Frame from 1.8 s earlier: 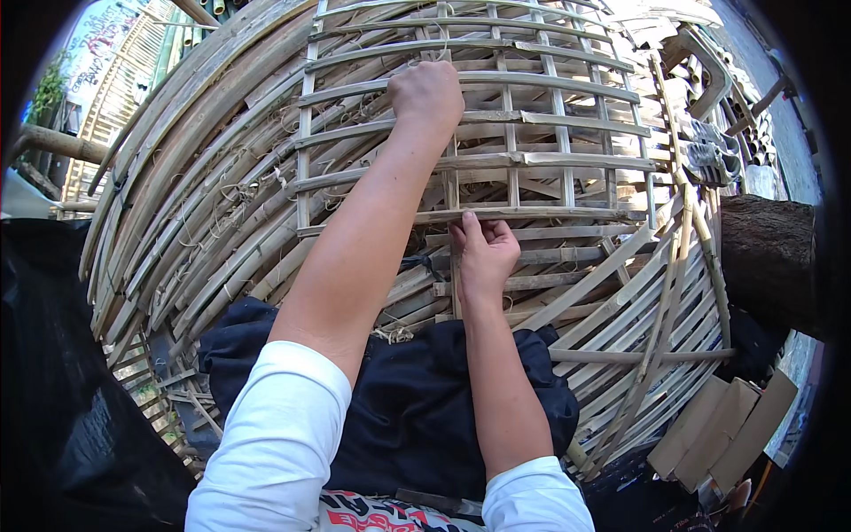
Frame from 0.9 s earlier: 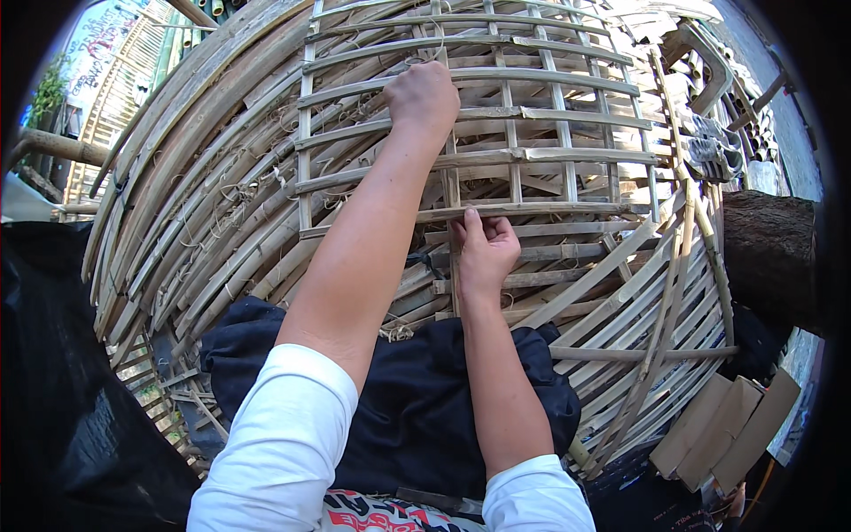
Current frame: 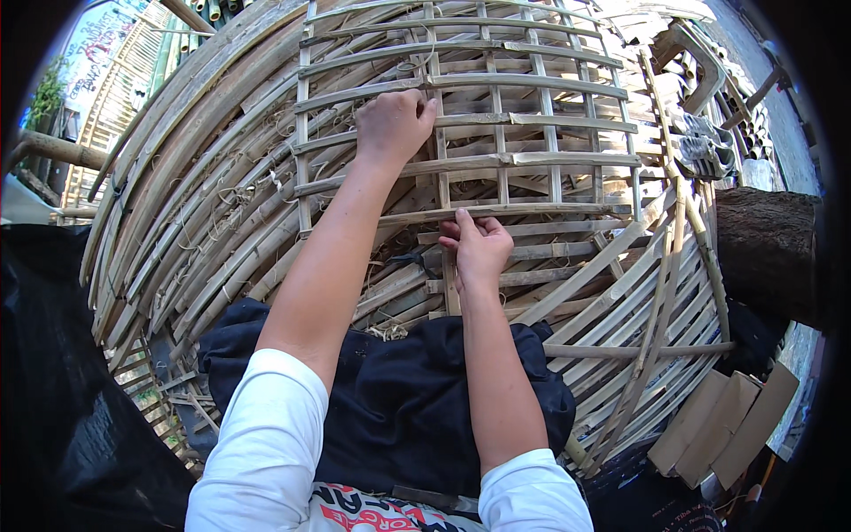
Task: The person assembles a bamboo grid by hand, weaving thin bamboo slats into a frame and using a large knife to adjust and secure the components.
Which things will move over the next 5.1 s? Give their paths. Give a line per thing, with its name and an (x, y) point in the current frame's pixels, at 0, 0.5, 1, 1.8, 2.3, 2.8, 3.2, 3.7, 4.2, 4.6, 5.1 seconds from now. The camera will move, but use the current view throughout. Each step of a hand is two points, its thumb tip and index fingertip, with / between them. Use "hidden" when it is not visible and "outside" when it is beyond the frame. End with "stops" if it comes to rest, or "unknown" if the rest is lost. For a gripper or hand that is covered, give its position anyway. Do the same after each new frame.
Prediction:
bamboo lattice grid: (471, 82) (459, 81) (452, 79) (434, 73) (453, 88) (460, 88) (458, 87) (458, 88) (466, 87) stops
left hand: (433, 106)/(417, 107) (322, 243)/(310, 213) (308, 239)/(311, 212) (297, 263)/(299, 223) (325, 263)/(322, 234) (343, 259)/(341, 230) (357, 255)/(356, 225) stops
right hand: (462, 207)/(461, 214) (462, 205)/(464, 210) (484, 210)/(489, 209) (405, 226)/(409, 201) (382, 243)/(392, 211) (384, 256)/(397, 213) (409, 256)/(395, 210) (409, 248)/(396, 213) (408, 250)/(396, 214) (408, 246)/(396, 209) (390, 242)/(398, 211)

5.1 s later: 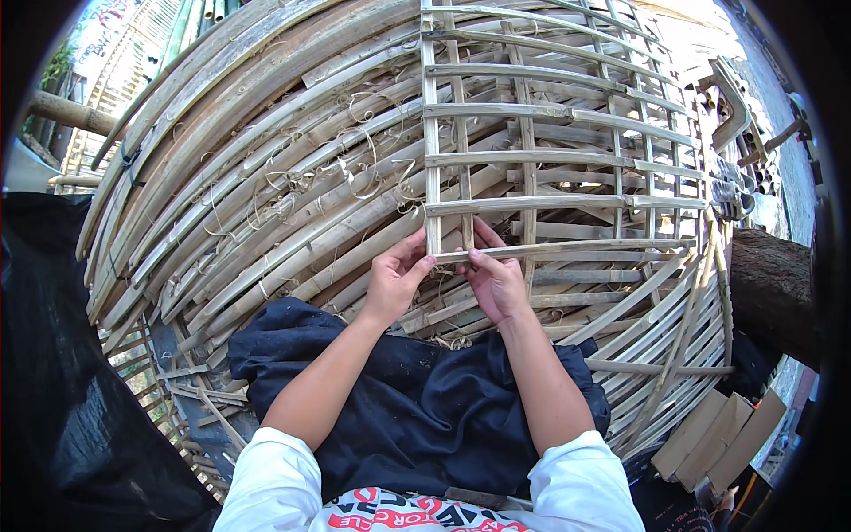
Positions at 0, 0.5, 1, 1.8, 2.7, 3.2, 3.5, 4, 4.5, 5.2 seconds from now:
bamboo lattice grid: (562, 114) (564, 113) (560, 114) (556, 112) (562, 108) (564, 109) (564, 106) (567, 106) (577, 101) (596, 96)
left hand: (432, 260)/(429, 229) (432, 260)/(431, 229) (433, 259)/(432, 228) (432, 257)/(429, 226) (416, 249)/(413, 217) (408, 247)/(410, 216) (414, 251)/(411, 217) (397, 248)/(397, 216) (391, 252)/(397, 217) (401, 263)/(408, 223)
right hand: (471, 254)/(472, 220) (473, 253)/(472, 219) (474, 254)/(474, 219) (472, 251)/(470, 220) (468, 256)/(469, 221) (469, 254)/(472, 231) (480, 253)/(479, 233) (538, 257)/(535, 235) (551, 245)/(551, 224) (585, 260)/(590, 238)

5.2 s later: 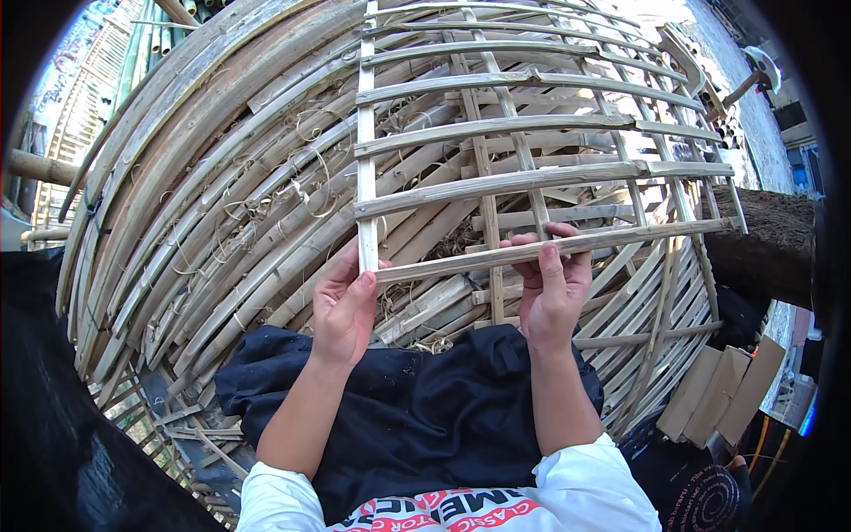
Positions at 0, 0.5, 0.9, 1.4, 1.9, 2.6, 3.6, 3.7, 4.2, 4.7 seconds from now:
bamboo lattice grid: (539, 80) (549, 72) (533, 97) (535, 94) (529, 98) (527, 99) (524, 102) (521, 100) (525, 96) (553, 83)
left hand: (365, 277)/(366, 236) (382, 281)/(383, 244) (373, 275)/(368, 239) (368, 292)/(361, 244) (354, 283)/(349, 245) (348, 273)/(346, 240) (344, 265)/(345, 237) (345, 261)/(346, 234) (343, 265)/(346, 231) (348, 285)/(350, 247)
right hand: (550, 246)/(552, 223) (544, 247)/(550, 225) (526, 241)/(529, 218) (573, 261)/(563, 220) (552, 258)/(558, 217) (550, 250)/(547, 212) (541, 229)/(538, 200) (535, 229)/(536, 198) (540, 235)/(549, 198) (573, 249)/(584, 205)

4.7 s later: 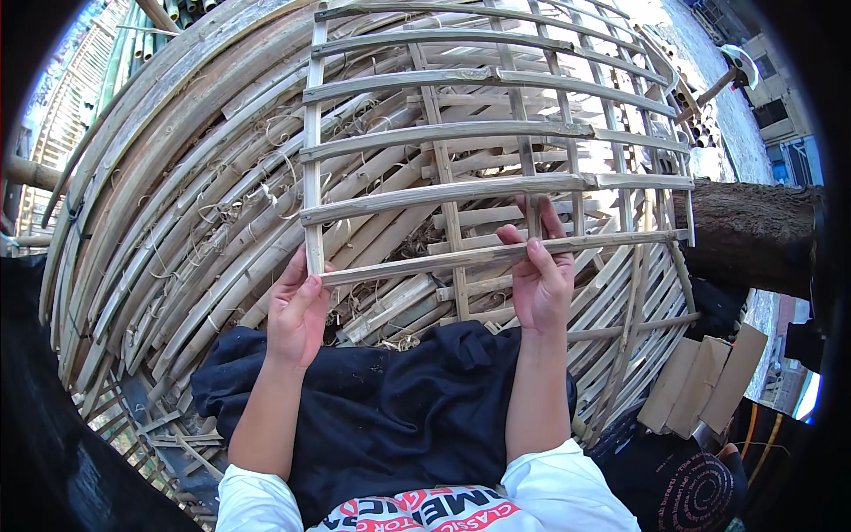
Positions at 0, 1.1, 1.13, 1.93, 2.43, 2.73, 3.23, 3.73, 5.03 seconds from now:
bamboo lattice grid: (503, 80) (431, 110) (429, 112) (446, 117) (442, 97) (453, 101) (442, 109) (451, 126) (443, 126)
left hand: (310, 282)/(312, 246) (287, 291)/(284, 267) (286, 291)/(283, 267) (373, 293)/(369, 258) (401, 275)/(405, 255) (412, 272)/(405, 250) (421, 279)/(410, 252) (446, 231)/(435, 234) (443, 235)/(433, 231)
right hand: (530, 241)/(541, 198) (445, 266)/(446, 221) (443, 267)/(444, 223) (463, 237)/(470, 231) (454, 231)/(462, 227) (454, 234)/(464, 227) (455, 236)/(473, 232) (460, 239)/(478, 236) (470, 236)/(475, 236)

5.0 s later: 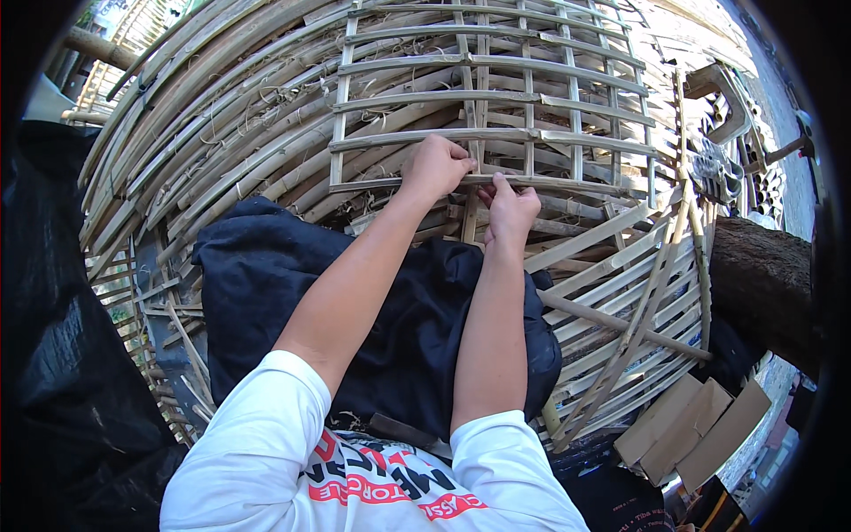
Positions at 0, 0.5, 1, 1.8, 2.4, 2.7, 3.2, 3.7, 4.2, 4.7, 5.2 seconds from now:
left hand: (473, 165)/(465, 161) (472, 168)/(465, 162) (482, 168)/(464, 163) (448, 25)/(430, 22) (467, 20)/(447, 21) (473, 21)/(453, 22) (484, 20)/(462, 21) (479, 22)/(459, 23) (477, 20)/(465, 26) (485, 26)/(480, 14) (484, 29)/(484, 17)

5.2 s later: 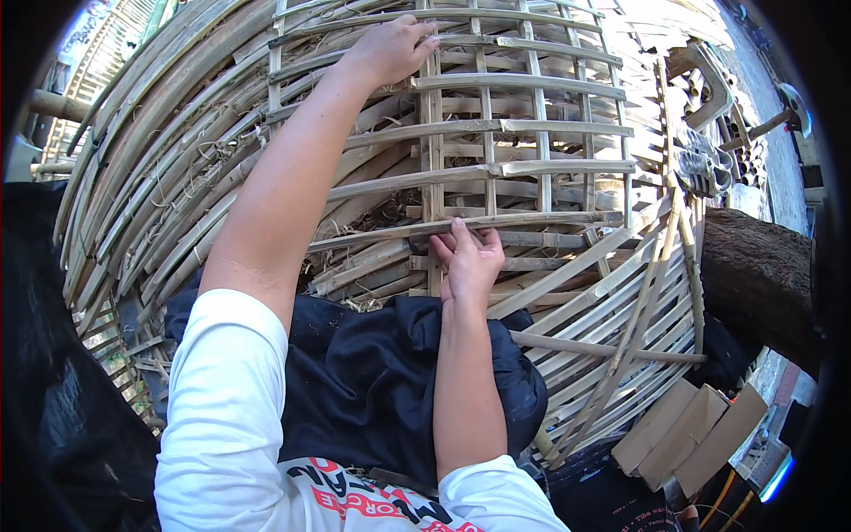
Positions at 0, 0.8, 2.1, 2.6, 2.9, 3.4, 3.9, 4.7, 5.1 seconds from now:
bamboo lattice grid: (449, 80) (450, 81) (451, 85) (447, 82) (449, 83) (473, 70) (477, 84) (469, 84) (465, 83)
left hand: (434, 40)/(434, 24) (410, 169)/(398, 168) (426, 150)/(401, 160) (425, 150)/(399, 161) (424, 151)/(403, 163) (443, 137)/(421, 151) (443, 141)/(424, 148) (441, 153)/(427, 169) (437, 151)/(421, 168)
right hand: (459, 216)/(467, 220) (457, 215)/(471, 218) (463, 215)/(460, 213) (465, 215)/(445, 219) (468, 216)/(447, 217) (481, 209)/(460, 212) (481, 206)/(465, 206) (469, 205)/(461, 211) (455, 208)/(450, 236)

